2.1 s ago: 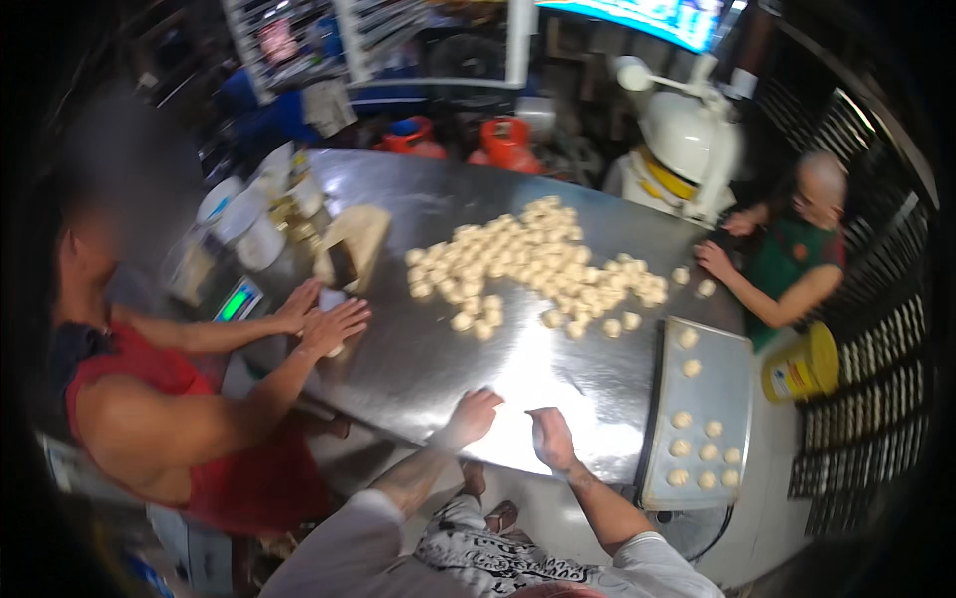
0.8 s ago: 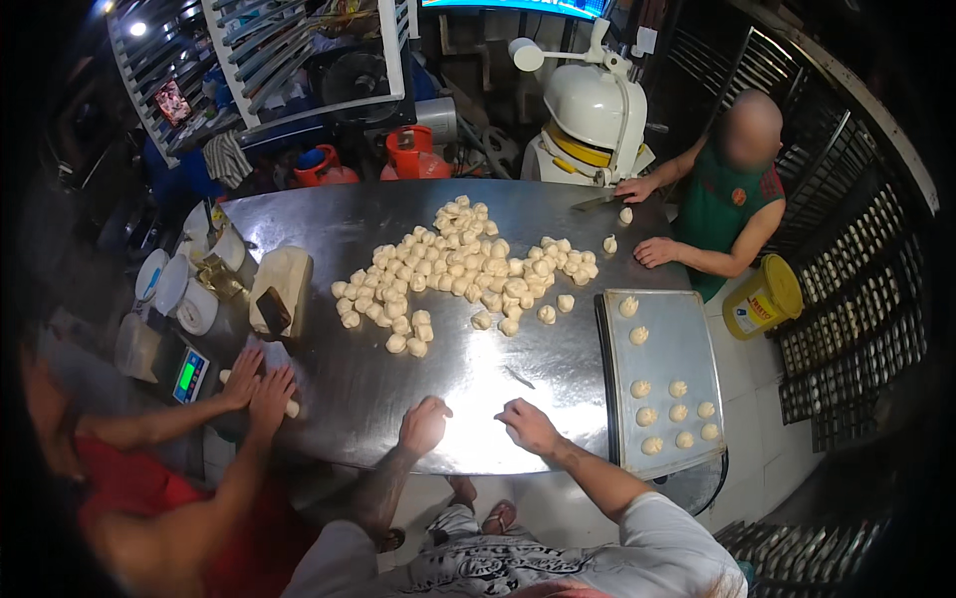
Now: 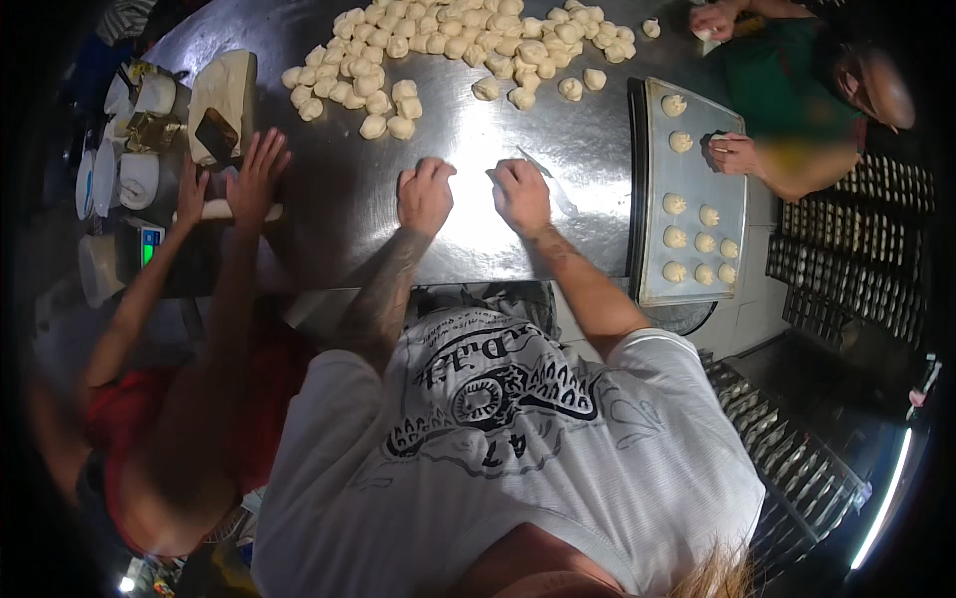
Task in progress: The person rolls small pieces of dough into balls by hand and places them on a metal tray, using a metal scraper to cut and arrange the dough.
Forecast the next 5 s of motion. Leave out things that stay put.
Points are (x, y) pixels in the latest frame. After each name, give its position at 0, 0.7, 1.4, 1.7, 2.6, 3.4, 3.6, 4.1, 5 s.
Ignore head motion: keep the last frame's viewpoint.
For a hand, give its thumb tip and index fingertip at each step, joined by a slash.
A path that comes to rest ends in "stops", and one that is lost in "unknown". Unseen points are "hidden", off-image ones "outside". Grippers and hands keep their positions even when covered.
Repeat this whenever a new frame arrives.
small metal knife: (533, 161) (540, 213) (514, 212) (522, 225) (443, 205) (552, 186) (523, 195) (532, 140) (532, 140)
small dough ball: hidden (507, 211) (509, 217) (514, 220) (517, 222) (517, 222) (590, 226) (740, 245) (734, 237)
small dough ball: hidden (427, 204) (427, 204) (427, 204) (442, 209) (444, 209) (436, 210) (641, 180) (674, 194)
left hand: (444, 178)/(451, 173) (505, 224)/(488, 196) (508, 226)/(499, 207) (509, 225)/(500, 210) (448, 220)/(433, 198) (459, 234)/(433, 198) (444, 218)/(431, 203) (638, 190)/(633, 168) (431, 135)/(407, 119)
right hand: (496, 183)/(491, 173) (547, 237)/(551, 230) (532, 238)/(522, 216) (534, 242)/(523, 224) (468, 228)/(453, 206) (561, 218)/(560, 193) (510, 215)/(511, 193) (717, 250)/(724, 232) (449, 101)/(432, 84)

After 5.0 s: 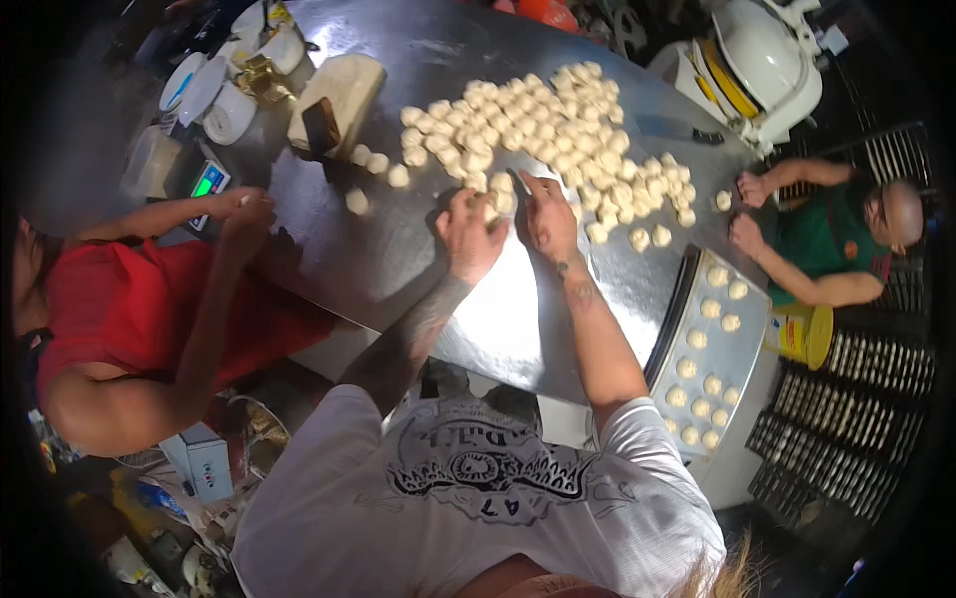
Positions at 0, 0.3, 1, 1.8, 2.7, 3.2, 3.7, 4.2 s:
small dough ball: hidden (557, 200) (506, 257) hidden hidden hidden hidden hidden
small dough ball: hidden (515, 216) (489, 234) hidden hidden hidden hidden hidden
left hand: (504, 223)/(489, 199) (516, 229)/(510, 207) (501, 238)/(485, 233) (497, 277)/(504, 269) (486, 285)/(496, 275) (477, 292)/(485, 286) (464, 300)/(468, 298) (466, 280)/(473, 278)
right hand: (532, 199)/(523, 178) (560, 203)/(571, 197) (496, 266)/(514, 241) (515, 291)/(512, 285) (532, 308)/(525, 297) (542, 338)/(535, 329) (550, 335)/(544, 327) (549, 321)/(541, 317)

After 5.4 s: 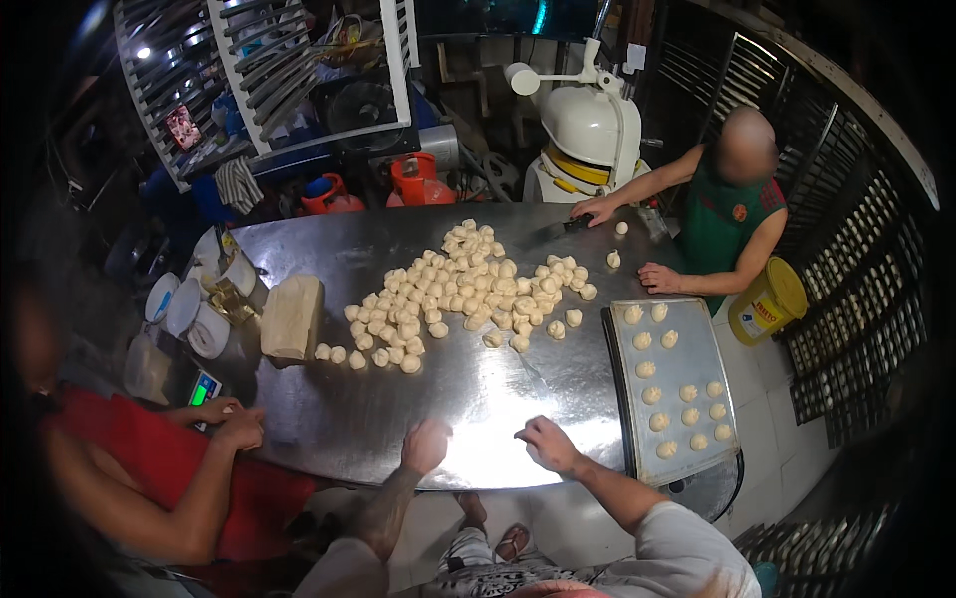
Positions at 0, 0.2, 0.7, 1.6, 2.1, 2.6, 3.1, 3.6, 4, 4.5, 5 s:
small metal knife: (535, 374) (535, 374) (535, 374) (535, 374) (535, 374) (530, 398) (530, 444) (520, 429) (529, 443) (452, 417) (445, 411)
left hand: (446, 432)/(451, 430) (455, 428)/(460, 427) (452, 437)/(458, 436) (461, 410)/(466, 407) (491, 424)/(485, 410) (512, 440)/(499, 416) (510, 432)/(503, 419) (513, 435)/(503, 415) (493, 443)/(467, 412) (459, 432)/(447, 416) (464, 433)/(454, 421)
right hand: (525, 438)/(516, 433) (504, 433)/(498, 427) (517, 438)/(510, 432) (503, 409)/(500, 403) (539, 411)/(551, 405) (538, 416)/(544, 415) (538, 448)/(526, 434) (535, 446)/(526, 430) (541, 458)/(530, 442) (475, 436)/(463, 418) (477, 437)/(465, 421)

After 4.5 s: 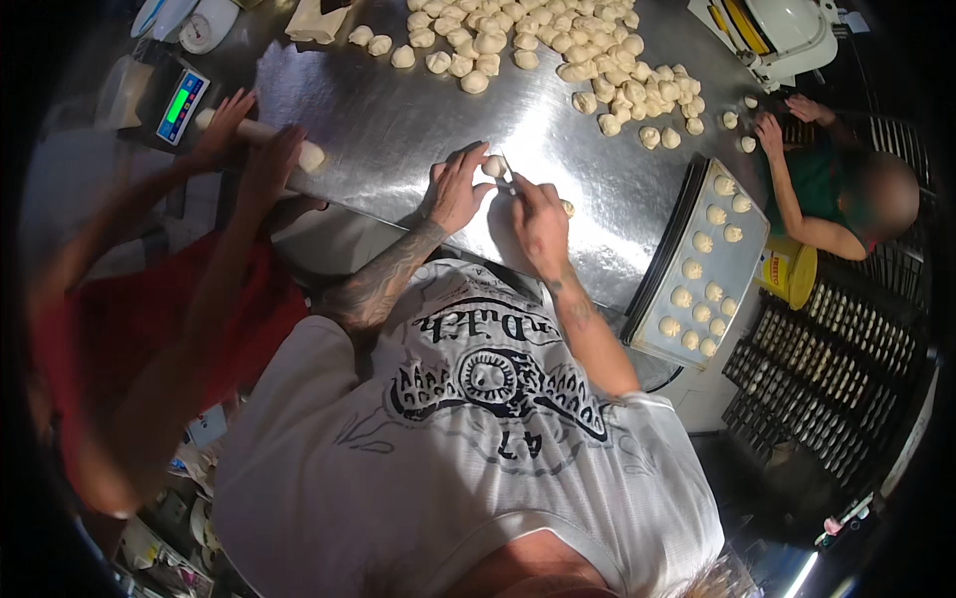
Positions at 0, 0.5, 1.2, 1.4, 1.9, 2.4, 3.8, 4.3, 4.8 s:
small metal knife: (506, 170) (498, 158) (589, 182) (611, 189) stops
small dough ball: (566, 209) (566, 209) (551, 218) (673, 280) (739, 288) stops
small dough ball: (493, 166) (492, 174) (491, 185) (627, 233) (723, 267) stops
left hand: (493, 183)/(488, 159) (496, 186)/(491, 168) (505, 198)/(497, 178) (626, 245)/(630, 224) (697, 270)/(701, 244) (527, 105)/(517, 82) (486, 165)/(495, 156) (495, 147)/(503, 141) (483, 167)/(494, 161)
right hand: (514, 199)/(511, 173) (514, 200)/(508, 176) (536, 224)/(543, 199) (655, 274)/(671, 259) (716, 287)/(726, 283) (565, 101)/(580, 87) (555, 204)/(544, 195) (546, 180)/(540, 171) (547, 198)/(538, 190)

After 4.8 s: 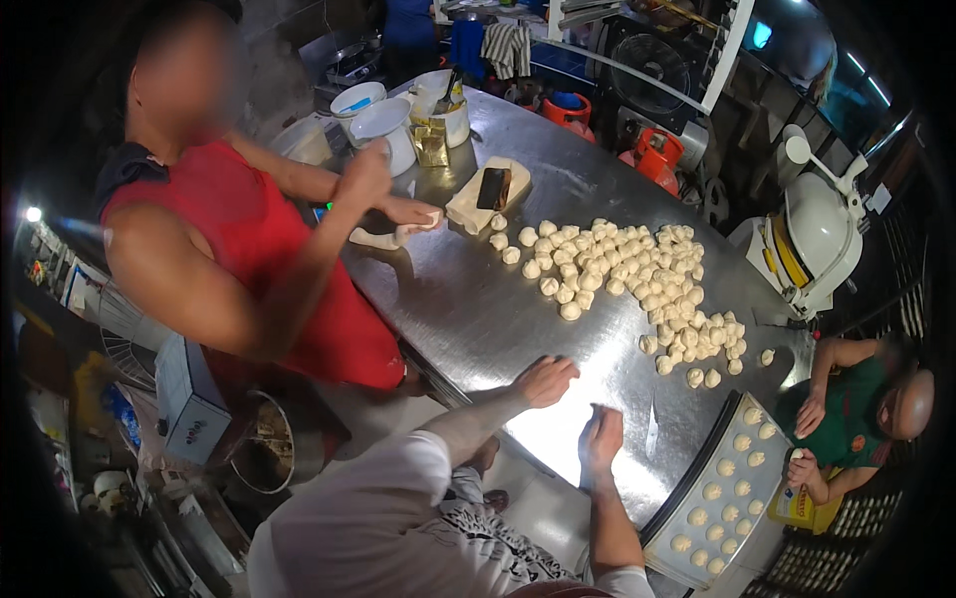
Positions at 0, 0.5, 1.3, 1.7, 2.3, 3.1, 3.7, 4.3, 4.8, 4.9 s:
small metal knife: (653, 415) (653, 415) (653, 415) (653, 415) (653, 415) (653, 415) (653, 415) (653, 415) (639, 420) (629, 434)
left hand: (553, 382)/(563, 380) (545, 389)/(552, 389) (551, 390)/(557, 391) (550, 396)/(555, 396) (568, 375)/(576, 373) (565, 379)/(571, 379) (555, 396)/(559, 398) (581, 384)/(588, 378) (595, 430)/(609, 403) (592, 433)/(602, 403)
right hand: (598, 419)/(593, 411) (605, 437)/(599, 428) (601, 433)/(597, 425) (597, 436)/(595, 427) (597, 414)/(596, 403) (599, 406)/(599, 396) (593, 431)/(596, 423) (607, 394)/(621, 388) (628, 442)/(631, 448) (617, 453)/(620, 451)

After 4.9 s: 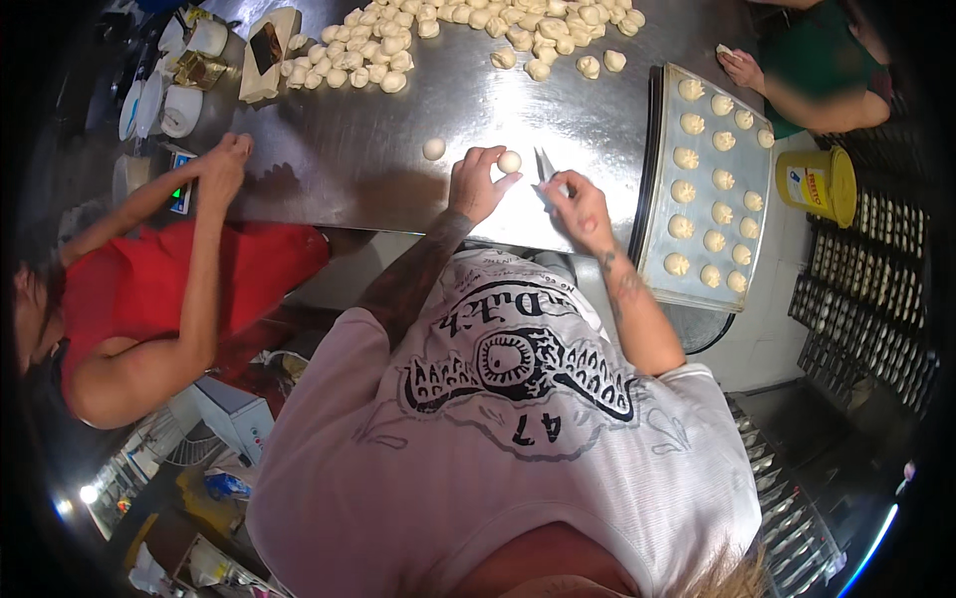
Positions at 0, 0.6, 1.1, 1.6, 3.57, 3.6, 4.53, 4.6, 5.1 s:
small metal knife: (542, 164) (518, 170) (534, 181) (444, 143) (566, 125) stops
small dough ball: (509, 161) (515, 172) (525, 173) (526, 172) (792, 195) (789, 198) hidden hidden hidden
small dough ball: (433, 148) (433, 148) (433, 148) (438, 146) (690, 170) (680, 170) (588, 197) stops
left hand: (516, 180)/(507, 145) (518, 184)/(514, 163) (523, 193)/(517, 169) (452, 161)/(444, 139) (661, 173)/(657, 148) (653, 174)/(648, 150) (571, 204)/(563, 184) stops
right hand: (550, 189)/(555, 186) (535, 190)/(527, 168) (545, 208)/(538, 183) (468, 172)/(458, 149) (777, 185)/(786, 184) (776, 188)/(785, 186) (738, 150)/(732, 142) (735, 152)/(731, 138) (730, 154)/(738, 138)

